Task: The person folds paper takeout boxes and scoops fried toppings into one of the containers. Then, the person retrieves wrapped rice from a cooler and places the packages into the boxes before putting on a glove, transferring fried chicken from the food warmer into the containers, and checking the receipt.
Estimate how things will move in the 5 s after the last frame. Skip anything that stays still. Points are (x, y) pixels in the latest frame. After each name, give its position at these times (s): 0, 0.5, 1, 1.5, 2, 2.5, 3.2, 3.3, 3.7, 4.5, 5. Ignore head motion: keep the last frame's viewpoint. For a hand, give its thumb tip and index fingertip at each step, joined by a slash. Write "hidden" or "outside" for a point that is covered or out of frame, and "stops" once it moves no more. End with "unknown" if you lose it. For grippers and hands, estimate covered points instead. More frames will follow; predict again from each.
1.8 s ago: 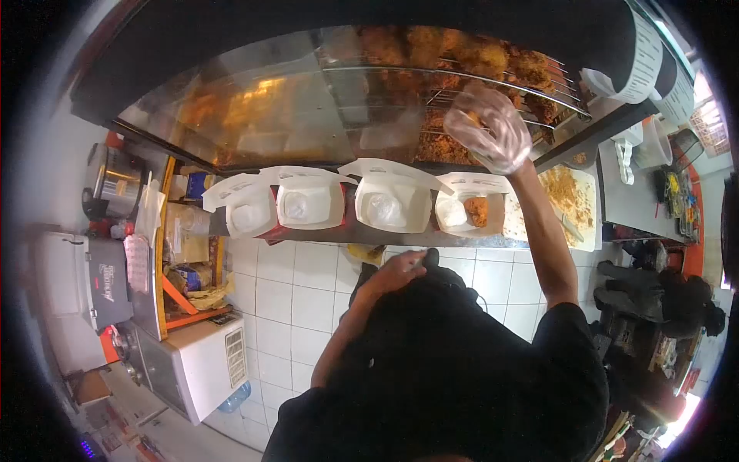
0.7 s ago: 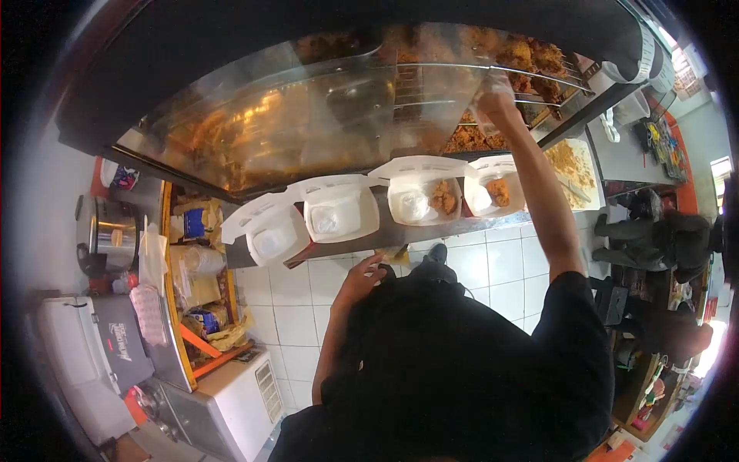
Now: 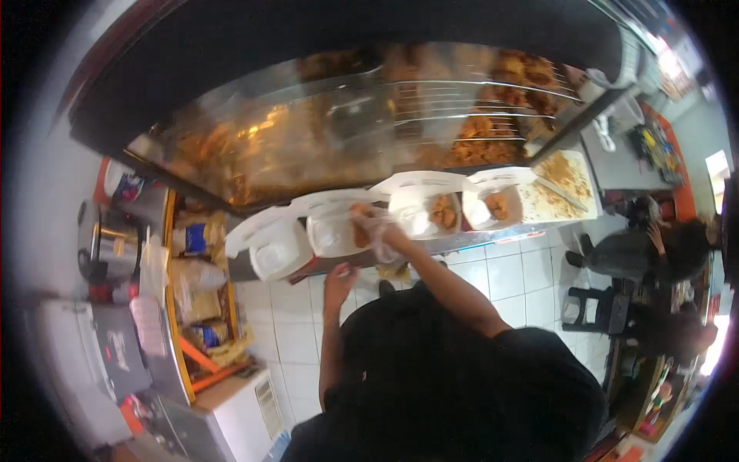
white and red paper takeout box: (277, 247) (277, 247) (277, 247) (277, 247) (277, 247) (277, 247) (282, 248) (285, 247) (291, 258) (373, 284) (431, 289)
white and red paper takeout box: (338, 229) (338, 229) (338, 229) (338, 229) (338, 229) (338, 229) (338, 226) (343, 225) (352, 223) (439, 227) (525, 216)
fried chicken piece: (361, 229) (361, 224) (361, 224) (361, 224) (361, 224) (361, 224) (359, 226) (361, 227) (367, 226) (447, 224) (531, 217)
fried chicken piece: hidden hidden hidden hidden (525, 117) (315, 257) (292, 243) (297, 241) (301, 251) (379, 276) (446, 277)
left hand: (358, 270)/(348, 264) (337, 270)/(329, 264) (359, 285)/(349, 275) (359, 313)/(350, 308) (339, 305)/(332, 297) (266, 299)/(266, 289) (260, 246)/(260, 245) (262, 242)/(264, 244) (265, 258)/(267, 260) (346, 298)/(352, 290) (393, 294)/(411, 278)
right hand: (359, 216)/(359, 221) (449, 183)/(443, 173) (447, 79)/(447, 66) (454, 78)/(454, 70) (520, 129)/(519, 118) (297, 240)/(298, 240) (343, 255)/(347, 243) (329, 256)/(331, 247) (330, 268)/(332, 259) (409, 256)/(404, 248) (493, 253)/(489, 247)

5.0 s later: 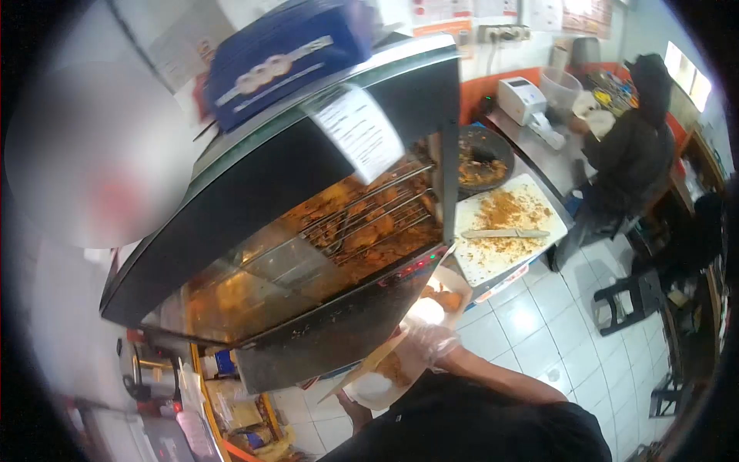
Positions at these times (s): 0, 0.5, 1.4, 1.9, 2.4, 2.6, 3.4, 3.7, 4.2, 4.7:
white and red paper takeout box: (379, 381) (495, 264) (561, 165) stops
white and red paper takeout box: (434, 300) (556, 217) (573, 166) (577, 149) stops
fried chicken piece: (442, 298) (557, 212) hidden hidden (582, 146) stops
fried chicken piece: (391, 368) (506, 254) (564, 159) stops
white printed receipt: (359, 132) (359, 132) (359, 132) (359, 132) (359, 132) (359, 132) (359, 132) (380, 117) (370, 143) (369, 150)
left hand: (337, 393)/(353, 377) (472, 288)/(472, 268) (525, 233)/(517, 220) (459, 258)/(452, 252) (381, 225)/(360, 214) (398, 181)/(366, 140) (400, 191)/(351, 146) (426, 154)/(382, 118) (350, 186)/(352, 134) (333, 210)/(352, 137)
right hand: (413, 343)/(412, 337) (542, 230)/(542, 226) (532, 142)/(530, 139) (550, 149)/(547, 143) (456, 303)/(451, 288) (456, 327)/(456, 312) (457, 335)/(455, 321) (474, 309)/(469, 294) (503, 314)/(498, 301) (500, 320)/(495, 308)

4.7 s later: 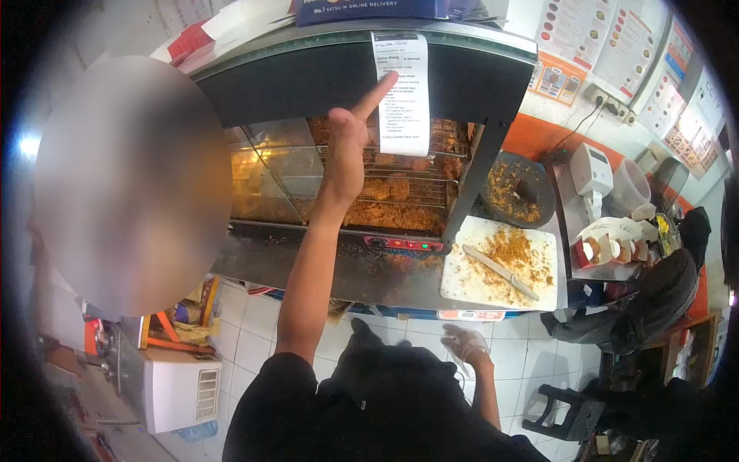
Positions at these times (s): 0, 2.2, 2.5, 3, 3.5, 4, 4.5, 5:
white printed receipt: (403, 95) (388, 82) stops
left hand: (333, 115)/(395, 77) (415, 193)/(421, 162) (478, 334)/(482, 322) (461, 328)/(457, 324) (448, 315)/(442, 313) (451, 316)/(450, 316) (427, 308)/(426, 308) (334, 394)/(330, 384)
right hand: (444, 340)/(447, 327) (510, 355)/(510, 347) (502, 340)/(473, 337) (502, 343)/(474, 331) (504, 305)/(465, 296) (530, 329)/(501, 327) (524, 252)/(526, 245) (481, 233)/(474, 218)

